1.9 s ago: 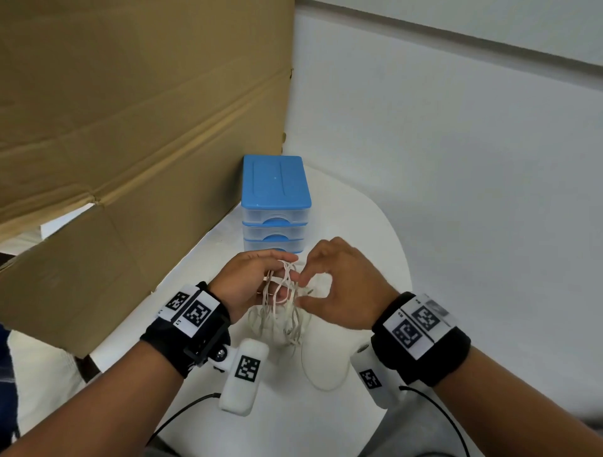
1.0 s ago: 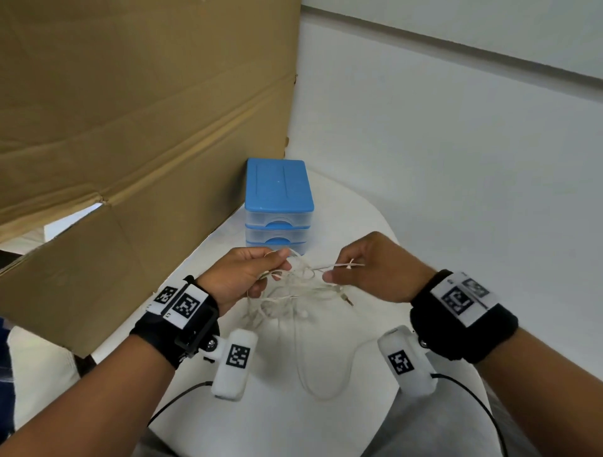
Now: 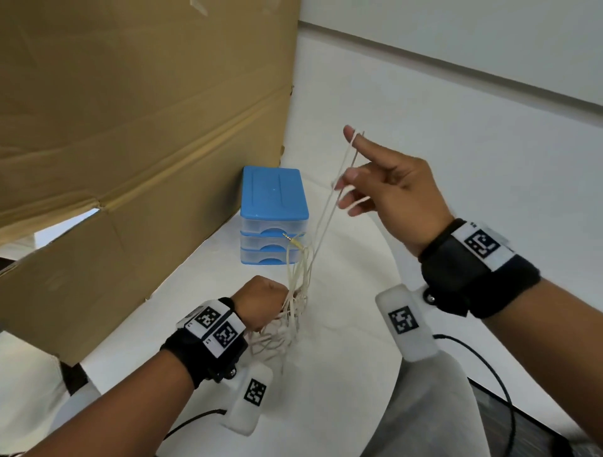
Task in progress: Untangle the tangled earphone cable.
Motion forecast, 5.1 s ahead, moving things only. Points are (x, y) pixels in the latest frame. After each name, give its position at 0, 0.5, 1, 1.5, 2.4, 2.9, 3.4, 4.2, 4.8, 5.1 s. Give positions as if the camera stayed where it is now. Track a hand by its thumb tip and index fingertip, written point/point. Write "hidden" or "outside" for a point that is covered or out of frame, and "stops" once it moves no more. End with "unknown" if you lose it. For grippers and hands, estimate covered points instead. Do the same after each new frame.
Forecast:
white earphone cable: (330, 207) (339, 219) (365, 195) (358, 251) (327, 275) (378, 306) (296, 319) (305, 263) (322, 206) (324, 199)
off-white earphone cable with gold plug: (285, 311) (281, 306) (274, 312) (264, 302) (260, 308) (250, 306) (247, 298) (260, 281) (286, 281) (292, 281)
left hand: (281, 301)/(280, 309) (277, 285)/(272, 301) (274, 279)/(267, 299) (248, 241)/(258, 256) (267, 257)/(272, 272) (247, 257)/(257, 265) (255, 244)/(266, 252) (242, 241)/(246, 269) (285, 244)/(278, 235) (273, 232)/(276, 223)
right hand: (349, 169)/(348, 128) (346, 208)/(364, 196) (431, 144)/(427, 146) (391, 254)/(397, 230) (339, 213)/(332, 215) (411, 166)/(407, 181) (298, 293)/(306, 270) (321, 196)/(323, 215) (350, 145)/(353, 165) (343, 144)/(344, 165)

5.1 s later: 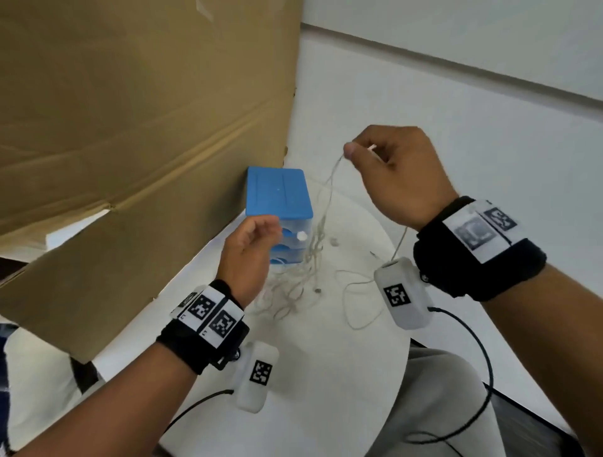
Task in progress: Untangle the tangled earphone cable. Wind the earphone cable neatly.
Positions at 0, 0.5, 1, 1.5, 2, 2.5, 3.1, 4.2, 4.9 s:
white earphone cable: (328, 198) (335, 190) (353, 175) (359, 264) (352, 275) (357, 283) (359, 288) (372, 349) (360, 365)
off-white earphone cable with gold plug: (297, 281) (298, 287) (295, 284) (278, 295) stops
left hand: (278, 231)/(281, 223) (274, 227)/(277, 219) (263, 220)/(272, 216) (258, 214)/(270, 211) (310, 212)/(323, 226) (279, 259)/(268, 238) (290, 265)/(293, 259) (353, 291)/(368, 308) (361, 330)/(377, 338)
right hand: (346, 144)/(348, 165) (357, 117)/(356, 143) (376, 46)/(368, 82) (346, 80)/(344, 107) (304, 180)/(307, 199) (375, 256)/(377, 262) (384, 274)/(387, 279) (371, 310)/(368, 314) (382, 383)/(366, 392)

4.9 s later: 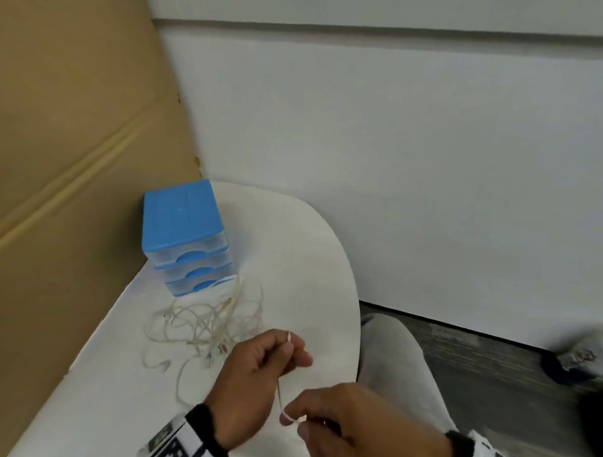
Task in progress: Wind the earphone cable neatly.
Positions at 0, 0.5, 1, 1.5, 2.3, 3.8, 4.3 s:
white earphone cable: (281, 391) (287, 373) (300, 377) (287, 361) (293, 375) (180, 261) (188, 280)
left hand: (287, 344)/(304, 349) (291, 348)/(308, 356) (299, 361)/(324, 371) (280, 346)/(298, 363) (286, 361)/(305, 384) (119, 228)/(152, 254) (169, 256)/(194, 251)
right hand: (298, 411)/(282, 427) (306, 371)/(297, 376) (319, 337)/(317, 347) (289, 364)/(289, 386) (304, 356)/(303, 366) (257, 99)/(246, 98) (224, 382)/(228, 394)

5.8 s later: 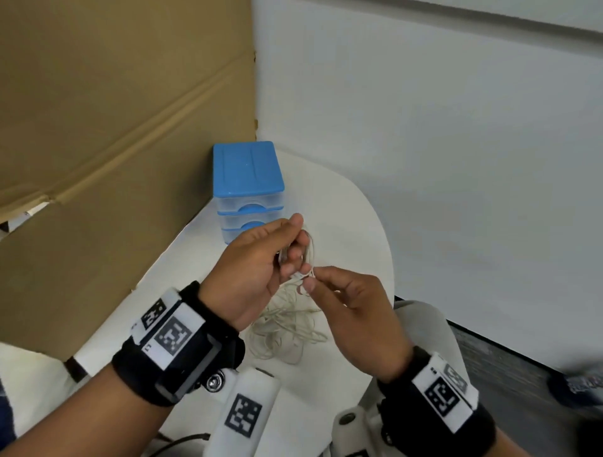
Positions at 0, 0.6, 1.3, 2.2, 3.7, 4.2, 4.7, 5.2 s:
white earphone cable: (300, 259) (294, 255) (303, 255) (312, 249) (322, 253) (331, 247) (327, 250) (327, 250)
off-white earphone cable with gold plug: (285, 325) (285, 325) (285, 325) (285, 325) (285, 325) (285, 325) (274, 319) (278, 289)
left hand: (302, 216)/(308, 244) (298, 218)/(285, 247) (301, 225)/(318, 240) (299, 223)/(293, 246) (278, 254)/(284, 256) (275, 269)/(278, 275) (278, 282)/(279, 281) (260, 283)/(271, 278)
right hand: (305, 281)/(292, 282) (287, 280)/(282, 276) (303, 256)/(299, 247) (303, 255)/(307, 243) (328, 258)/(335, 255) (348, 245)/(348, 245) (298, 322)/(297, 318) (316, 242)/(316, 247)

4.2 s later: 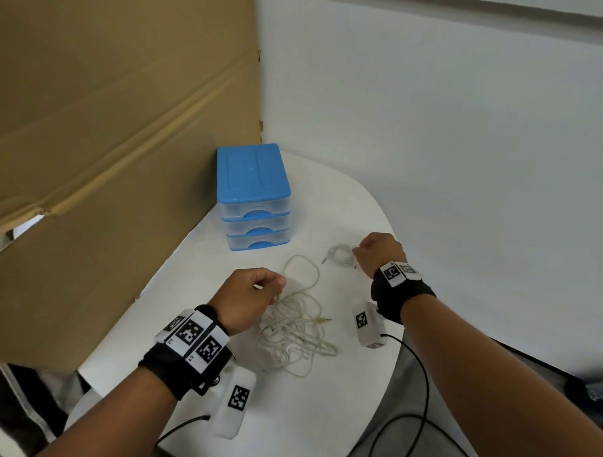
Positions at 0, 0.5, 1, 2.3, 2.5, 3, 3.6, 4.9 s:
off-white earphone cable with gold plug: (294, 325) (284, 343) (288, 318) (217, 383) (243, 331) hidden (174, 320) (166, 324)
left hand: (282, 278)/(286, 284) (286, 291)/(286, 290) (267, 292)/(278, 287) (259, 270)/(259, 260) (242, 267)/(241, 225) (300, 285)/(302, 284) (257, 236)/(261, 216) (250, 226)/(251, 235)
right hand: (357, 250)/(357, 250) (307, 332)/(306, 327) (325, 250)/(326, 255) (301, 200)/(305, 222) (280, 162)/(283, 167) (273, 18)/(263, 47) (278, 273)/(277, 279) (308, 184)/(313, 201)

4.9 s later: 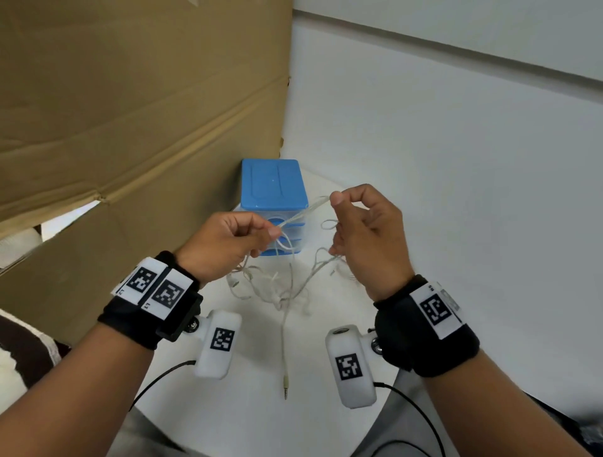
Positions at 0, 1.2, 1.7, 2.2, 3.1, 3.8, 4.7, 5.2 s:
off-white earphone cable with gold plug: (283, 269) (299, 241) (300, 278) (300, 289) hidden hidden (276, 275) hidden
left hand: (277, 230)/(277, 238) (266, 193)/(263, 206) (322, 224)/(302, 213) (329, 239)/(303, 229) unknown
right hand: (336, 196)/(339, 212) (309, 154)/(308, 173) (320, 200)/(308, 221) (326, 222)/(322, 231) unknown

